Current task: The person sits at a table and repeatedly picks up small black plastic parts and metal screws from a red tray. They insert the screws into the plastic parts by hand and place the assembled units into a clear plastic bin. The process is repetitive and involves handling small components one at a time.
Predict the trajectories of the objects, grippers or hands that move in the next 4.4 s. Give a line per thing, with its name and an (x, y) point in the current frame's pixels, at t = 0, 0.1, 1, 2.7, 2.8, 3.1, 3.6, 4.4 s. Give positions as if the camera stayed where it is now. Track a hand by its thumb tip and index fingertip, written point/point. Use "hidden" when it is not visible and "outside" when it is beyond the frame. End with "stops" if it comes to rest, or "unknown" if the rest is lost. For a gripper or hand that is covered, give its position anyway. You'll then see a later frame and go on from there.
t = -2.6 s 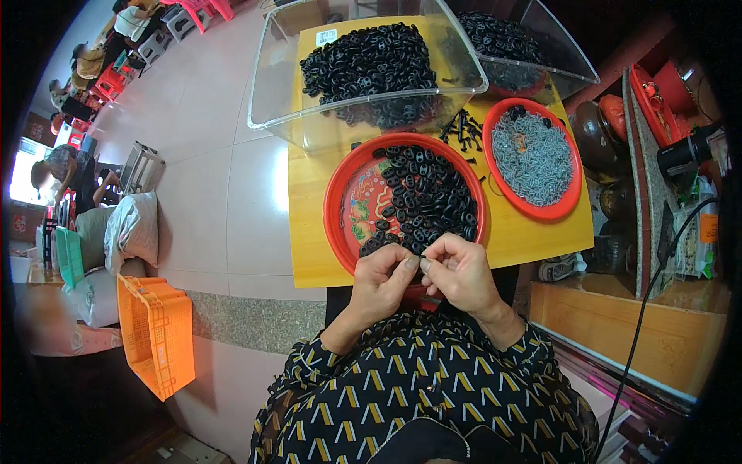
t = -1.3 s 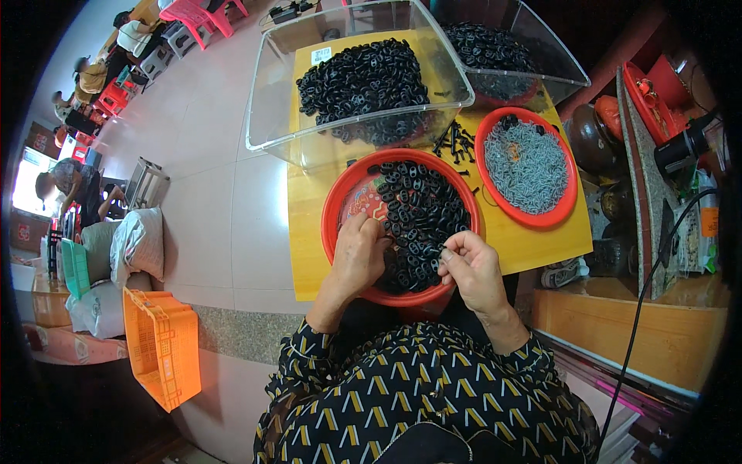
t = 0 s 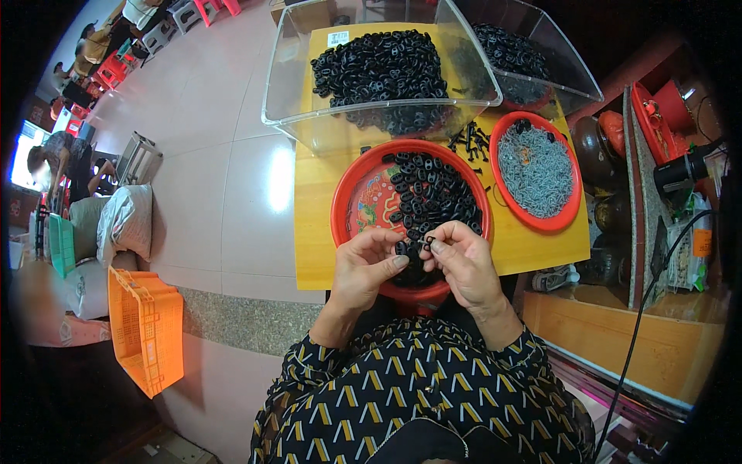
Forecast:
black oval plastic buckle frame: (428, 242) (428, 245) (422, 254) (419, 257) (417, 257) (416, 259) hidden hidden
black oval plastic insert: (401, 247) (400, 248) (409, 254) (414, 257) (412, 257) (412, 259) hidden hidden
left hand: (405, 262)/(401, 237) (403, 262)/(399, 236) (411, 269)/(408, 243) (416, 270)/(415, 243) (414, 270)/(412, 242) (415, 272)/(413, 244) (405, 280)/(398, 251) (341, 247)/(336, 239)
right hand: (436, 243)/(431, 239) (434, 246)/(431, 243) (426, 254)/(427, 254) (431, 256)/(420, 258) (432, 255)/(421, 257) (431, 259)/(422, 263) (472, 199)/(471, 206) (524, 167)/(515, 155)

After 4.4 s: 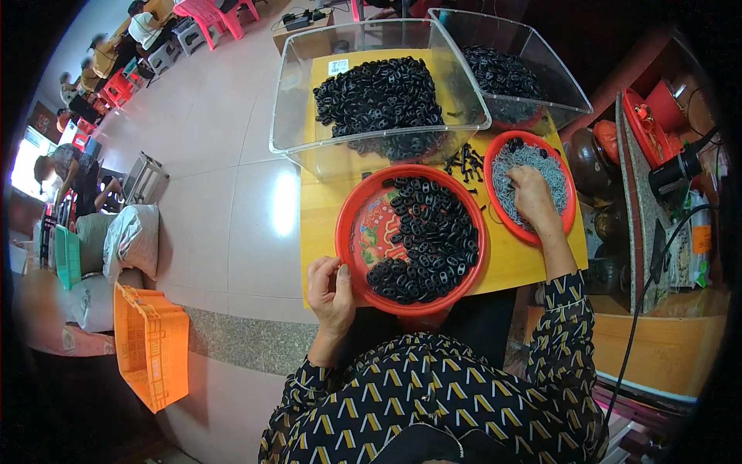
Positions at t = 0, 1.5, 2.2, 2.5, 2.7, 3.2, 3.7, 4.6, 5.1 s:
left hand: (345, 267)/(340, 261) (345, 268)/(341, 262) (349, 269)/(343, 263) (348, 270)/(344, 264) (347, 270)/(343, 263) (365, 236)/(358, 222) (374, 240)/(365, 224) (359, 236)/(358, 229) (376, 231)/(368, 221)
right hand: (517, 184)/(508, 173) (384, 201)/(379, 198) (388, 201)/(381, 197) (388, 207)/(373, 197) (387, 214)/(370, 201) (436, 226)/(431, 216) (448, 234)/(446, 226) (435, 257)/(433, 256) (434, 253)/(438, 249)

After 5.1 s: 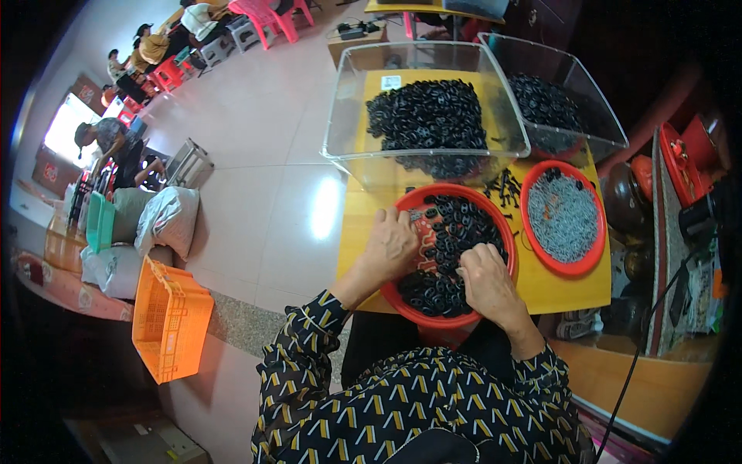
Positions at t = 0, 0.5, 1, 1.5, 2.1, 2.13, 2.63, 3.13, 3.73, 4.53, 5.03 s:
black oval plastic buckle frame: hidden hidden hidden (445, 269) (438, 280) (438, 281) (436, 283) (434, 286) (436, 288) stops
small metal screw: hidden hidden hidden (438, 277) (435, 282) (436, 283) (433, 285) (432, 288) (434, 290) stops
left hand: (412, 244)/(406, 233) (418, 242)/(413, 232) (418, 245)/(415, 237) (434, 281)/(436, 278) (432, 288)/(436, 284) (432, 289)/(436, 285) (424, 286)/(426, 276) (424, 290)/(424, 275) (427, 293)/(427, 280) stops
right hand: (465, 270)/(469, 267) (467, 268)/(463, 255) (470, 268)/(469, 262) (454, 258)/(449, 256) (445, 275)/(442, 274) (445, 275)/(442, 274) (444, 285)/(441, 278) (440, 291)/(438, 284) (441, 293)/(441, 287) stops

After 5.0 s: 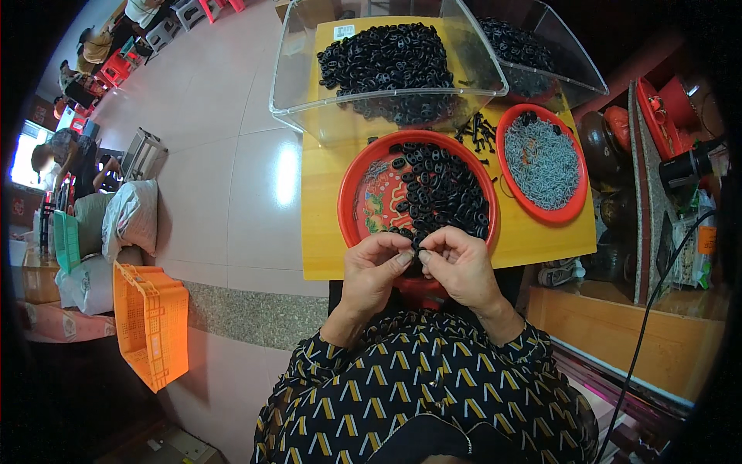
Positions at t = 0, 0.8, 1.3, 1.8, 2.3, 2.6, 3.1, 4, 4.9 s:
black oval plastic buckle frame: (417, 249) (419, 254) (424, 245) (432, 241) (452, 237) (441, 236) (417, 238) (420, 246) (416, 254)
small metal screw: (415, 252) (418, 248) (420, 246) (429, 244) (445, 236) (434, 236) (412, 239) hidden hidden
black oval plastic insert: hidden hidden hidden hidden (401, 188) (403, 221) (402, 235) (411, 246) (413, 254)
left hand: (406, 256)/(405, 243) (413, 259)/(415, 251) (417, 249)/(420, 237) (423, 247)/(424, 248) (399, 210)/(403, 196) (402, 224)/(406, 208) (399, 244)/(402, 223) (413, 257)/(413, 233) (414, 260)/(418, 240)
right hand: (422, 254)/(422, 250) (422, 258)/(423, 254) (431, 246)/(428, 240) (433, 247)/(434, 242) (449, 241)/(449, 235) (441, 241)/(442, 236) (422, 241)/(423, 238) (421, 249)/(424, 244) (419, 250)/(421, 248)

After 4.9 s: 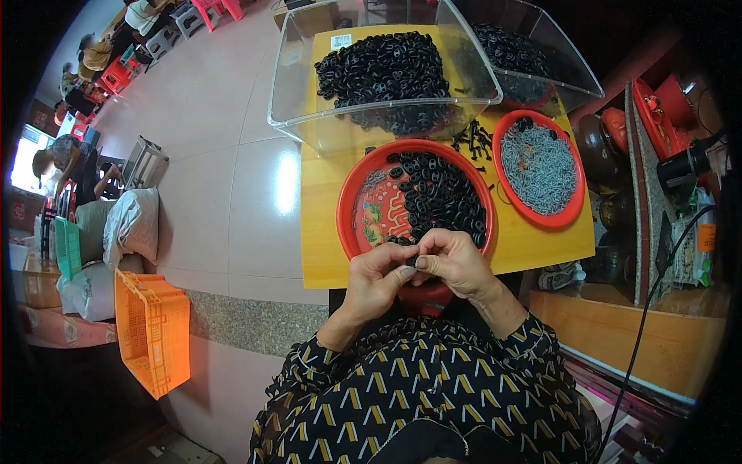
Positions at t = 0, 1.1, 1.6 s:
black oval plastic buckle frame: (414, 262) (541, 74) hidden
black oval plastic insert: (410, 262) (539, 74) hidden
left hand: (412, 268)/(416, 248) (359, 258)/(352, 239) (373, 221)/(372, 204)
right hand: (417, 258)/(419, 256) (549, 85)/(535, 92) (468, 204)/(462, 204)

